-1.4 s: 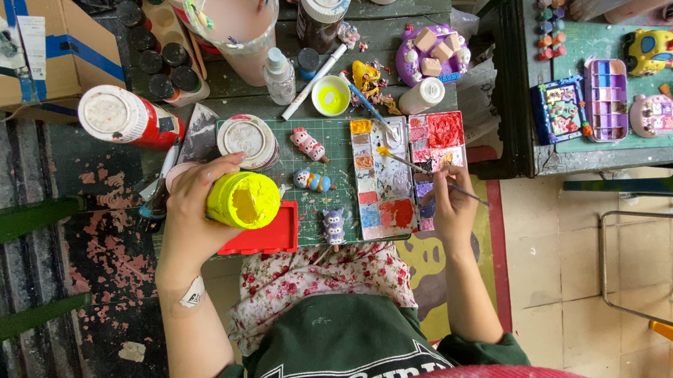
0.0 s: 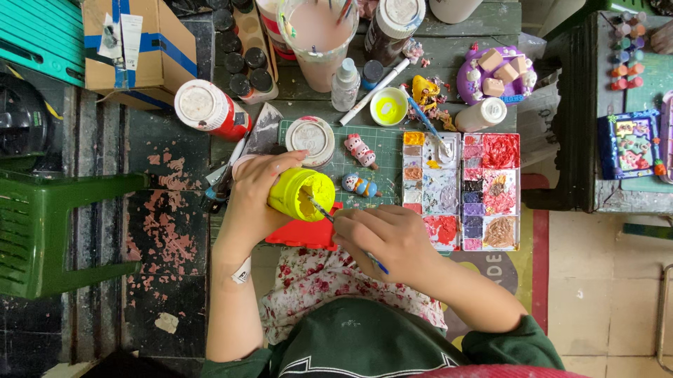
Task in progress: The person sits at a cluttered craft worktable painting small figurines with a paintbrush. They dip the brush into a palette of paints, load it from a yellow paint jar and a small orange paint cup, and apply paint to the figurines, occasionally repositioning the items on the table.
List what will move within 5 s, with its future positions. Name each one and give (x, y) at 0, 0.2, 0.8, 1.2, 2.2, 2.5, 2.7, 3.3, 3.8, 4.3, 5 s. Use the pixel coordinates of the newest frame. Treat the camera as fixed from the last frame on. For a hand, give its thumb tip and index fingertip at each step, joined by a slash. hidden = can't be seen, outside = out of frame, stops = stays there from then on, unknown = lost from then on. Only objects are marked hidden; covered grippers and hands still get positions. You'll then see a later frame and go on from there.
thin dark-handled paintbrush: (347, 233) (351, 219) (385, 199) (349, 224) (441, 178) (471, 158) stops
right hand: (338, 238)/(340, 227) (342, 222)/(346, 215) (417, 194)/(411, 194) (340, 223)/(343, 216) (483, 172)/(472, 172) (495, 157)/(487, 160) (489, 152)/(483, 155) (480, 160)/(479, 160) (475, 154)/(472, 153) stops

